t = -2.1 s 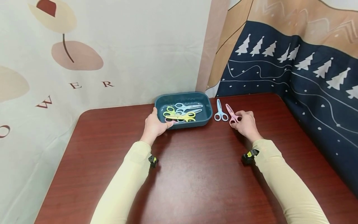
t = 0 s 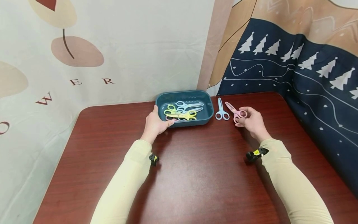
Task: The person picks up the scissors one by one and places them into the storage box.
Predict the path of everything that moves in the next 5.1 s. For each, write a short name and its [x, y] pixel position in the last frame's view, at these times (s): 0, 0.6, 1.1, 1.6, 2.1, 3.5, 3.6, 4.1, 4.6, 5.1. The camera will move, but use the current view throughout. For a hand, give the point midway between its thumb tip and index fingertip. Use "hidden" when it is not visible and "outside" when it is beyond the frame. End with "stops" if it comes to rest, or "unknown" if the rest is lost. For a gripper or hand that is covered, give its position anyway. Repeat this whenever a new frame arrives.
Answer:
pink scissors: [235, 111] [234, 110] [233, 109] [231, 108] [231, 107] [220, 104] [218, 103] [214, 103] [209, 102] [206, 101]
right hand: [233, 114] [233, 113] [232, 112] [231, 111] [229, 109] [220, 105] [219, 105] [215, 104] [211, 102] [207, 102]

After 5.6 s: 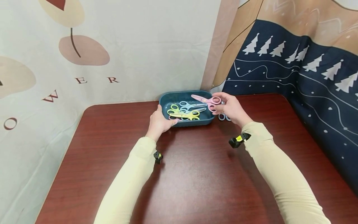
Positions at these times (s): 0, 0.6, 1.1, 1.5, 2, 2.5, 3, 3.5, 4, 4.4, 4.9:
pink scissors: [206, 101] [204, 101] [201, 101] [201, 102] [200, 101] [197, 100] [195, 100] [195, 99] [193, 100] [192, 102] [189, 104]
right hand: [208, 101] [205, 101] [203, 101] [203, 102] [202, 100] [199, 99] [197, 98] [197, 96] [195, 97] [194, 99] [195, 101]

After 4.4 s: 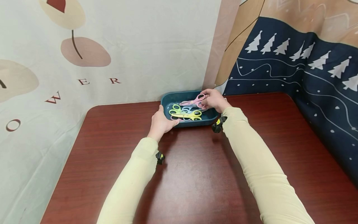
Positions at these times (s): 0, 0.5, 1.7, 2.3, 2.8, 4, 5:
right hand: [196, 98] [197, 101] [212, 95] [220, 98] [222, 103] [225, 109] [222, 112]

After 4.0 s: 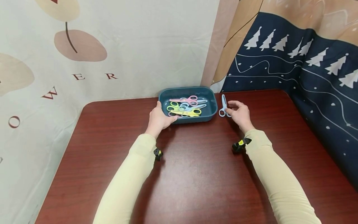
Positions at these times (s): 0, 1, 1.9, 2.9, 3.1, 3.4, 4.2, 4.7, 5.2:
light blue scissors: [225, 108] [225, 108] [225, 107] [227, 107] [228, 106] [229, 105] [228, 102] [226, 101] [224, 98]
right hand: [223, 106] [220, 109] [220, 110] [225, 108] [226, 108] [227, 105] [226, 102] [225, 101] [224, 98]

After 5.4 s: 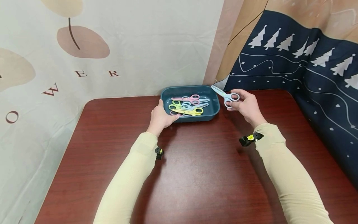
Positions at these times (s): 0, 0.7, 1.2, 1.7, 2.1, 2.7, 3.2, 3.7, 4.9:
light blue scissors: [225, 96] [221, 95] [218, 93] [214, 92] [211, 91] [206, 91] [202, 92] [199, 96] hidden
right hand: [225, 97] [222, 95] [218, 94] [215, 92] [212, 91] [207, 90] [204, 90] [202, 94] unknown

